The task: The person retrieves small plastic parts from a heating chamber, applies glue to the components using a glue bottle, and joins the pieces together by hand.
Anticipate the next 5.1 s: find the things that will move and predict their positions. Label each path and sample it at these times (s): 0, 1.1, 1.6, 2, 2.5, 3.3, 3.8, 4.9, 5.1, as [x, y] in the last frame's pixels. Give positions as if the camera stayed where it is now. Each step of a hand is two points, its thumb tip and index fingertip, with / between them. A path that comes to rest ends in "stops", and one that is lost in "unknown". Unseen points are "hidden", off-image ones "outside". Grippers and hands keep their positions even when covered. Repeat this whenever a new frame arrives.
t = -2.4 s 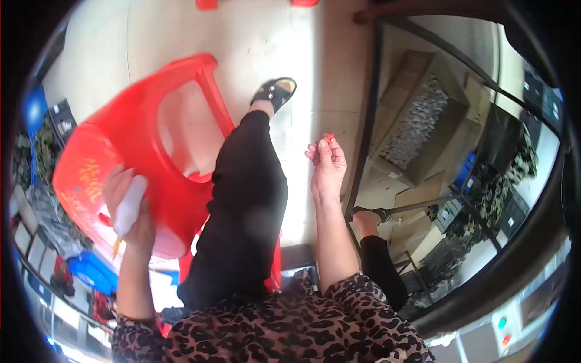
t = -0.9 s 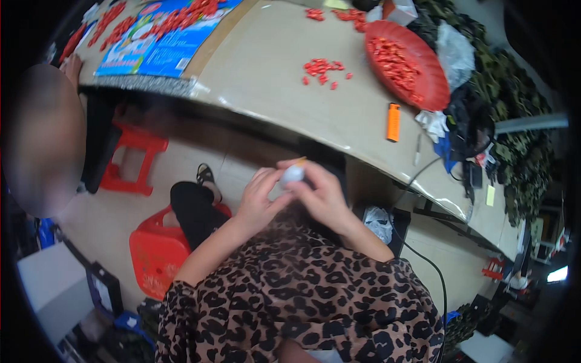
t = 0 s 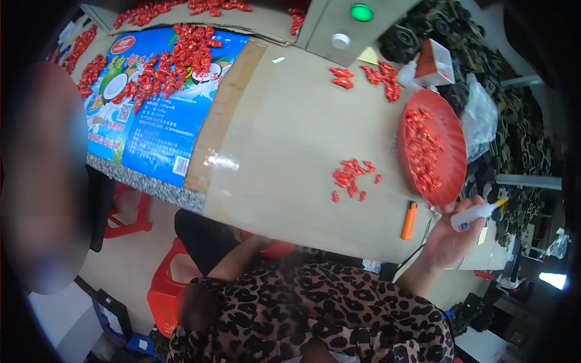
white glue bottle with yellow nozzle: [472, 216] [432, 215] [405, 212] [395, 212] [397, 218] [397, 200] [399, 194] [401, 209] [403, 217]
red plastic toy body part: hidden hidden hidden hidden hidden [286, 6] [333, 173] [349, 196] [346, 199]
left hand: [283, 242]/[285, 231] [278, 252]/[282, 242] [328, 202]/[328, 183] [354, 143]/[348, 130] [308, 83]/[309, 80] [289, 14]/[288, 13] [332, 165]/[340, 166] [351, 205]/[356, 192] [347, 208]/[351, 194]
right hand: [484, 224]/[476, 199] [438, 220]/[436, 194] [404, 219]/[406, 203] [397, 218]/[396, 204] [406, 221]/[400, 206] [410, 202]/[397, 188] [411, 191]/[393, 190] [406, 212]/[409, 198] [407, 223]/[409, 206]

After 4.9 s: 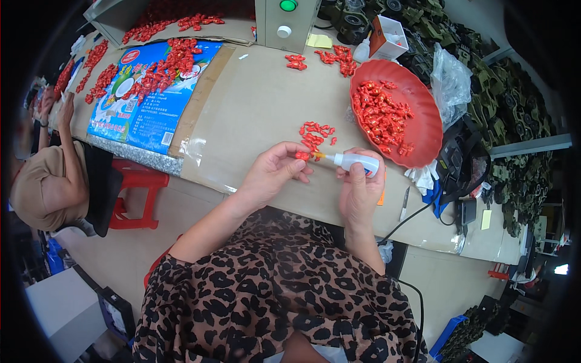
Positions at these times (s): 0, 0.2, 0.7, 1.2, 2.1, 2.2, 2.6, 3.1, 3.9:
white glue bottle with yellow nozzle: [355, 162] [356, 169] [348, 177] [346, 176] [347, 176] [352, 174] [359, 165] [350, 169] [347, 170]
red plastic toy body part: [302, 156] [301, 160] [301, 163] [300, 164] [300, 163] [299, 162] [298, 161] [298, 169] [297, 169]
left hand: [304, 163]/[310, 153] [302, 168]/[306, 156] [301, 170]/[302, 159] [302, 171]/[303, 160] [300, 170]/[301, 159] [299, 168]/[300, 158] [290, 149]/[300, 158] [294, 150]/[305, 165] [295, 150]/[304, 167]
right hand: [359, 163]/[363, 152] [359, 172]/[363, 159] [346, 184]/[356, 170] [344, 182]/[354, 169] [345, 182]/[355, 169] [351, 179]/[359, 166] [374, 164]/[365, 158] [355, 170]/[354, 161] [350, 171]/[353, 162]

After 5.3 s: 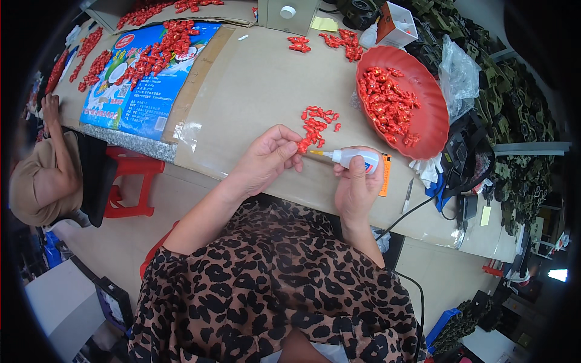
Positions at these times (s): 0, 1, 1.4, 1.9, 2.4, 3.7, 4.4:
white glue bottle with yellow nozzle: [354, 159] [361, 151] [357, 155] [342, 147] [357, 148] [350, 180] [349, 176]
red plastic toy body part: [302, 146] [300, 147] [295, 156] [301, 154] [301, 155] [312, 167] [312, 164]
small red plastic limb piece: hidden hidden hidden hidden [334, 139] [319, 171] [317, 170]
left hand: [295, 144]/[300, 142] [290, 138]/[298, 142] [284, 137]/[297, 149] [290, 148]/[303, 147] [289, 149]/[303, 148] [308, 162]/[318, 162] [307, 161]/[323, 157]
right hand: [357, 158]/[358, 151] [359, 156]/[370, 140] [337, 150]/[349, 147] [329, 149]/[337, 144] [333, 146]/[335, 140] [323, 177]/[328, 173] [322, 171]/[324, 167]

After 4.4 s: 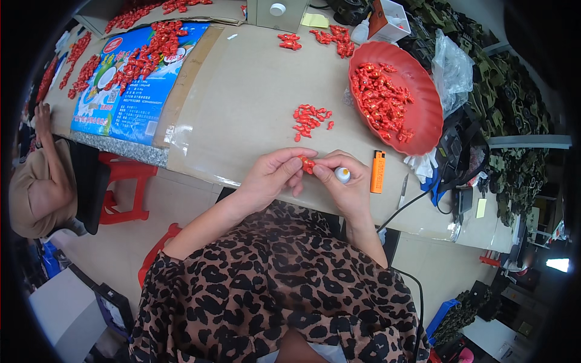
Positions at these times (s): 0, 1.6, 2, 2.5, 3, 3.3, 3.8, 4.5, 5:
white glue bottle with yellow nozzle: [343, 174] [336, 177] [336, 178] [334, 182] [333, 186] [332, 187] [332, 188] [334, 184] [335, 182]
left hand: [301, 161]/[316, 156] [303, 166]/[313, 161] [300, 166]/[312, 160] [300, 167]/[313, 164] [299, 169]/[312, 168] [298, 171]/[312, 169] [297, 172]/[311, 169] [298, 170]/[313, 164] [301, 171]/[316, 163]
right hand: [316, 170]/[318, 166] [311, 170]/[314, 169] [311, 170]/[314, 169] [311, 174]/[314, 173] [309, 177]/[313, 175] [309, 178]/[313, 175] [309, 180]/[313, 175] [310, 176]/[314, 173] [311, 173]/[314, 173]

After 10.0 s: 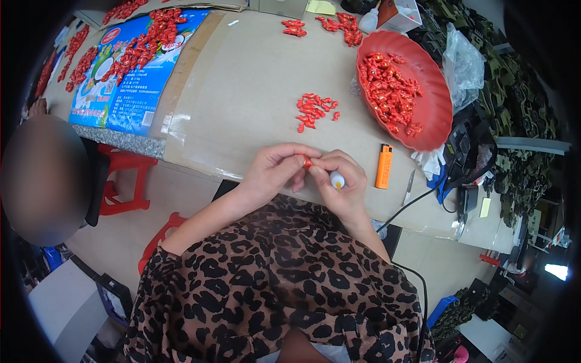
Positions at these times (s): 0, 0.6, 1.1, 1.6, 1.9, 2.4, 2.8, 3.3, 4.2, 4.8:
white glue bottle with yellow nozzle: [337, 180] [351, 169] [373, 181] [369, 180] [372, 174] [350, 157] [360, 150] [349, 166] stops
red plastic toy body part: [307, 162] [314, 158] [349, 149] stops
small red plastic limb piece: [310, 165] [320, 162] [355, 148] stops
red plastic toy body part: hidden hidden hidden hidden hidden [281, 95] [301, 135] [295, 139] stops
left hand: [299, 161]/[318, 158] [301, 144]/[311, 148] [336, 152]/[342, 143] [242, 7]/[246, 4] [243, 4]/outside [280, 99]/[290, 89] [309, 150]/[307, 126] [307, 151]/[301, 132] stops
right hand: [314, 170]/[317, 166] [326, 157]/[326, 157] [359, 163]/[357, 166] [354, 164]/[355, 164] [364, 167]/[366, 154] [362, 158]/[359, 133] [368, 154]/[365, 139] [345, 170]/[359, 157] [336, 171]/[355, 159] [338, 168]/[356, 159]

